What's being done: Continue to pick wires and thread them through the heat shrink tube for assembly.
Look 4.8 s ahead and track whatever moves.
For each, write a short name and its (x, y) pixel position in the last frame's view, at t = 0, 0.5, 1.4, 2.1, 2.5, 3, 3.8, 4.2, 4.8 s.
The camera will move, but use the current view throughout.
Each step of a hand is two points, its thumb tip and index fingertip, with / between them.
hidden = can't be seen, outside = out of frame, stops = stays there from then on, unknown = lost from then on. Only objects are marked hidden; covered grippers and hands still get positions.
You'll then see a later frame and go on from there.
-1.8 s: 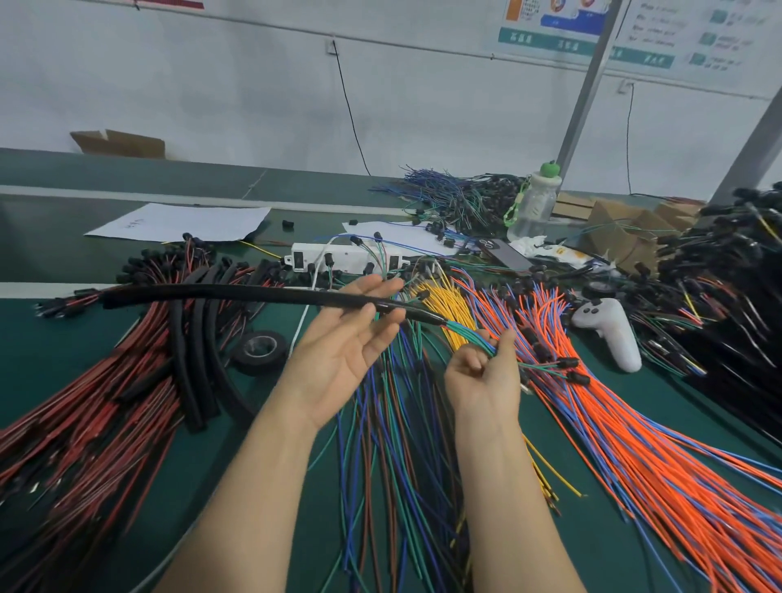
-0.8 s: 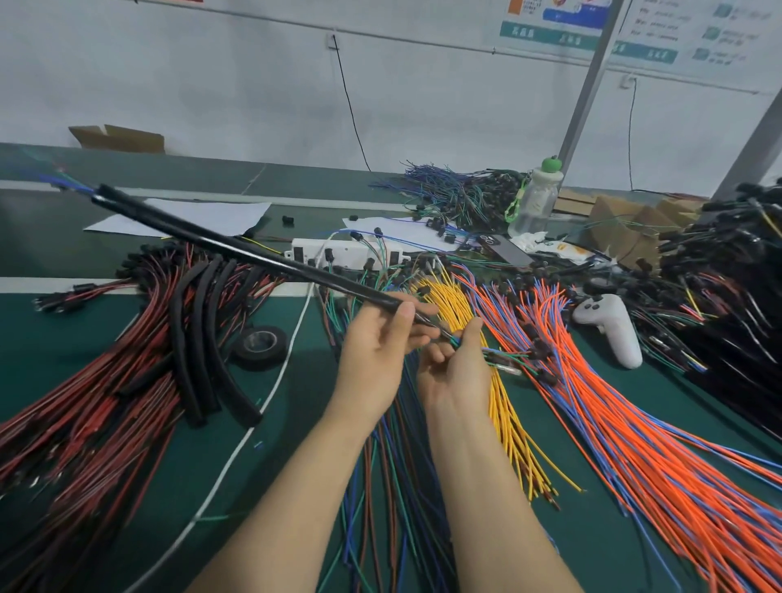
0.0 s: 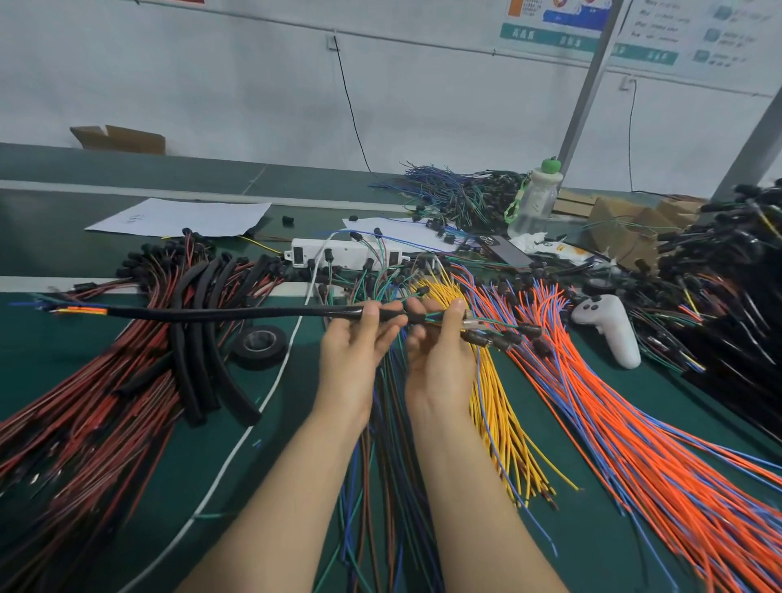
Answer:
black tube threaded with colored wires: (263, 312) (243, 326) (255, 329) (264, 327) (263, 328) (244, 334) (218, 315) (230, 323) (228, 333)
left hand: (372, 302)/(394, 306) (333, 294)/(350, 292) (346, 301)/(361, 296) (349, 302)/(367, 298) (353, 304)/(369, 301) (334, 301)/(351, 299) (322, 297)/(337, 306) (321, 303)/(334, 314) (319, 305)/(334, 310)
right hand: (454, 302)/(419, 302) (462, 297)/(431, 311) (447, 301)/(423, 312) (438, 294)/(417, 293) (439, 295)/(418, 293) (423, 287)/(387, 311) (403, 313)/(410, 305) (411, 304)/(417, 301) (393, 318)/(415, 312)

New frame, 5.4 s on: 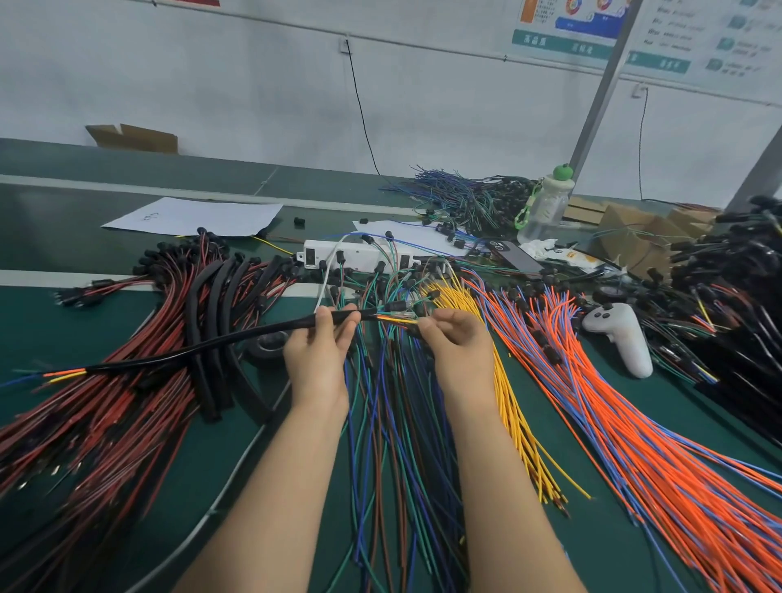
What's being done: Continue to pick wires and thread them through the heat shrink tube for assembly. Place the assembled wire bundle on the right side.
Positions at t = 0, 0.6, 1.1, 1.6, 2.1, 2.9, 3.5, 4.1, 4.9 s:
black tube threaded with colored wires: (232, 337) (230, 338) (244, 335) (244, 335) (241, 340) (262, 300) (544, 144) outside hidden
left hand: (322, 307)/(335, 312) (323, 307)/(336, 313) (332, 306)/(348, 310) (332, 307)/(347, 311) (331, 309)/(344, 312) (364, 307)/(349, 332) outside (740, 369)/(722, 386) (198, 307)/(203, 300)
right hand: (422, 318)/(430, 312) (432, 319)/(432, 317) (423, 318)/(422, 320) (415, 317)/(413, 318) (419, 320)/(416, 323) (413, 320)/(420, 302) (605, 121)/(599, 103) (778, 393)/outside (226, 318)/(238, 320)

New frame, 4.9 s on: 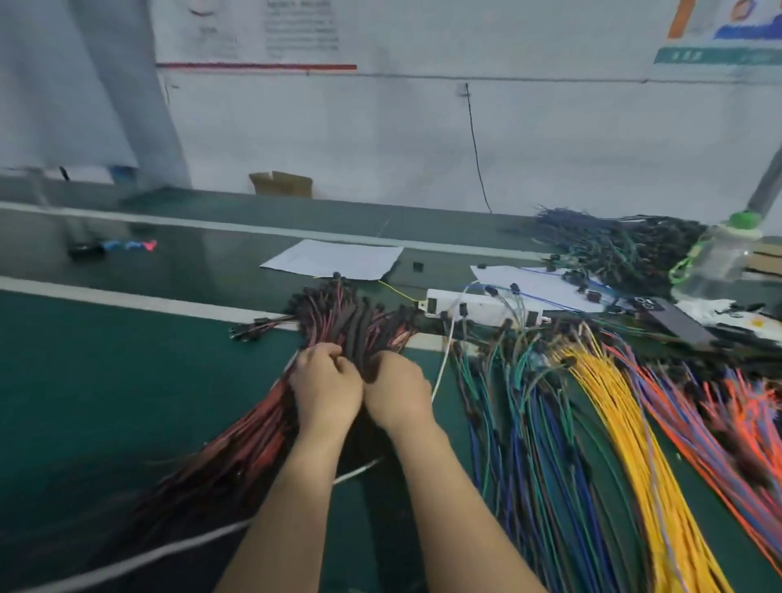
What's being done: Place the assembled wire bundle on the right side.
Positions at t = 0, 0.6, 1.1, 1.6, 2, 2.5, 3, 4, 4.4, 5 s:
bunch of colored wires with connectors: hidden (482, 419) (510, 414) (533, 388) (502, 477) (502, 480) (507, 472) (504, 464) (497, 478) (495, 482)
left hand: (336, 358)/(339, 349) (408, 334)/(401, 331) (502, 315)/(544, 336) (559, 332)/(567, 334) (516, 416)/(521, 421) (519, 417)/(525, 425) (506, 402)/(523, 392) (477, 377)/(494, 379) (523, 411)/(542, 422) (526, 412)/(548, 429)
right hand: (359, 371)/(367, 372) (458, 392)/(475, 383) (512, 326)/(507, 329) (593, 335)/(564, 349) (530, 398)/(531, 415) (539, 394)/(538, 409) (523, 394)/(541, 409) (502, 424)/(511, 423) (535, 388)/(534, 412) (547, 402)/(541, 397)

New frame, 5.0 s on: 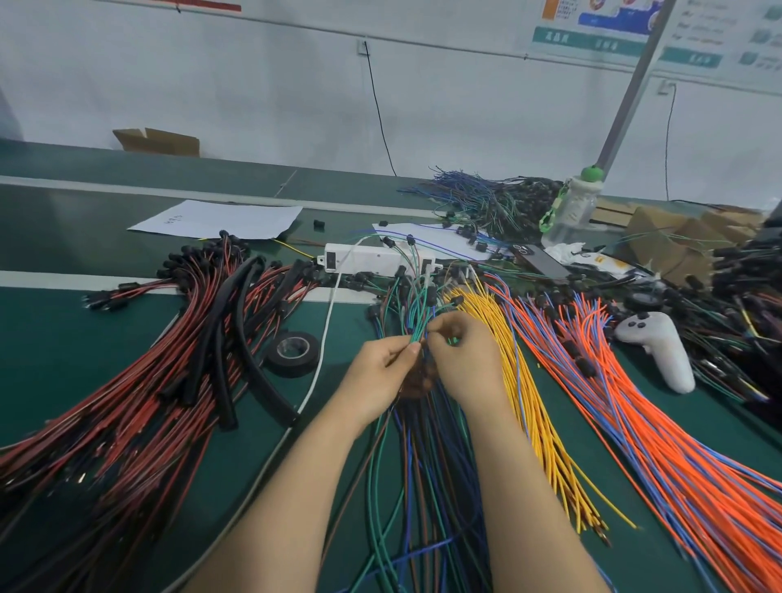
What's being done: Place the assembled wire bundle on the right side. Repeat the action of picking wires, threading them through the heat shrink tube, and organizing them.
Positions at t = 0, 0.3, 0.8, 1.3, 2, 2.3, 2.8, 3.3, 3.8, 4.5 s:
bunch of colored wires with connectors: (391, 410) (392, 413) (394, 409) (391, 413) (390, 424) (377, 398) (188, 277) (274, 318) (431, 304) (407, 398)
left hand: (417, 342)/(435, 354) (425, 348)/(438, 352) (413, 333)/(424, 344) (418, 343)/(430, 354) (427, 354)/(423, 378) (398, 310)/(408, 331) (148, 99)/(150, 89) (269, 199)/(292, 210) (487, 142)/(434, 118) (422, 311)/(440, 321)
right hand: (435, 331)/(428, 326) (433, 322)/(429, 335) (434, 319)/(430, 328) (427, 312)/(423, 318) (440, 318)/(439, 335) (434, 292)/(424, 301) (281, 329)/(296, 314) (393, 186)/(388, 186) (491, 308)/(493, 319) (502, 358)/(512, 357)

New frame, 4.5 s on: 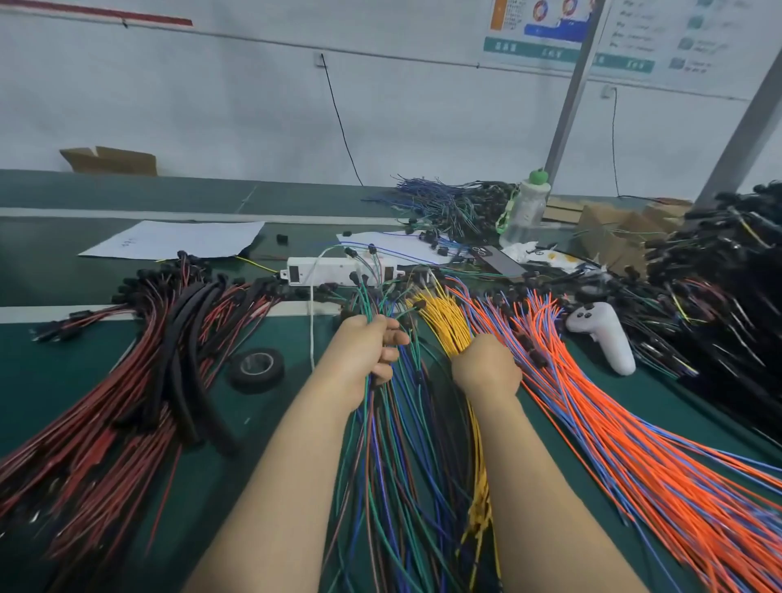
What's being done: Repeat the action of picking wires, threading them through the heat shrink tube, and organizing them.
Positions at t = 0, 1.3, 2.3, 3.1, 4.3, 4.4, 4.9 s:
bunch of colored wires with connectors: (371, 403) (369, 331) (381, 379) (353, 349) (452, 316) (475, 311) (498, 309)
left hand: (381, 318)/(398, 327) (355, 221)/(362, 223) (390, 292)/(404, 301) (345, 246)/(369, 265) (405, 327)/(416, 353) (395, 329)/(412, 353) (370, 316)/(391, 315)
right hand: (463, 357)/(473, 355) (529, 346)/(546, 342) (474, 318)/(483, 322) (353, 231)/(332, 222) (498, 256)/(474, 276) (508, 258)/(484, 274) (442, 273)/(412, 296)

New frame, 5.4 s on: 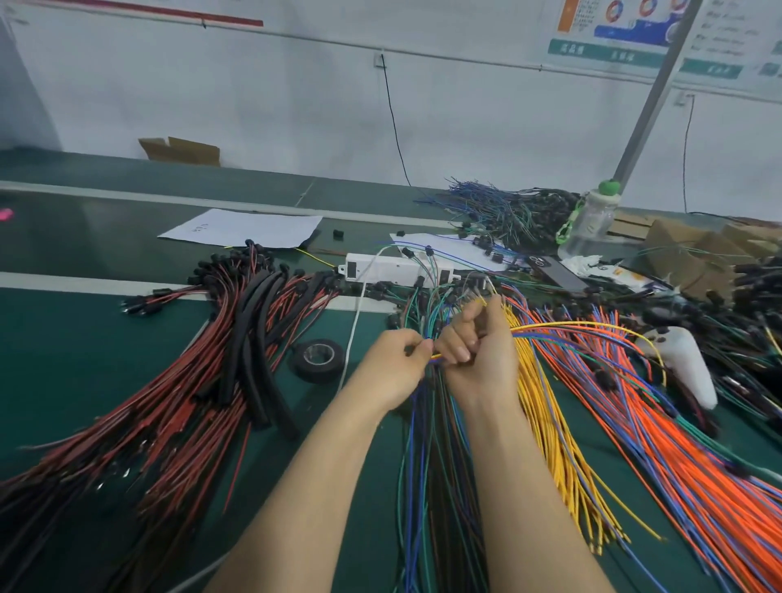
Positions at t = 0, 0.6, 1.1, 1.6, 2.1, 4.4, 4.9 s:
bunch of colored wires with connectors: (568, 333) (553, 324) (573, 325) (614, 318) (588, 337) (677, 380) (679, 378)
black heat shrink tube: (262, 355) (262, 355) (250, 351) (396, 344) (357, 308) (396, 355) (384, 349)
left hand: (429, 334)/(434, 354) (409, 335)/(415, 358) (237, 323)/(234, 310) (404, 336)/(424, 336) (448, 320)/(458, 319) (494, 356)/(508, 363) (496, 357)/(505, 359)
right hand: (495, 292)/(469, 317) (482, 284)/(456, 309) (513, 291)/(482, 310) (532, 293)/(510, 303) (470, 312)/(470, 329) (643, 343)/(609, 341) (641, 330)/(600, 337)

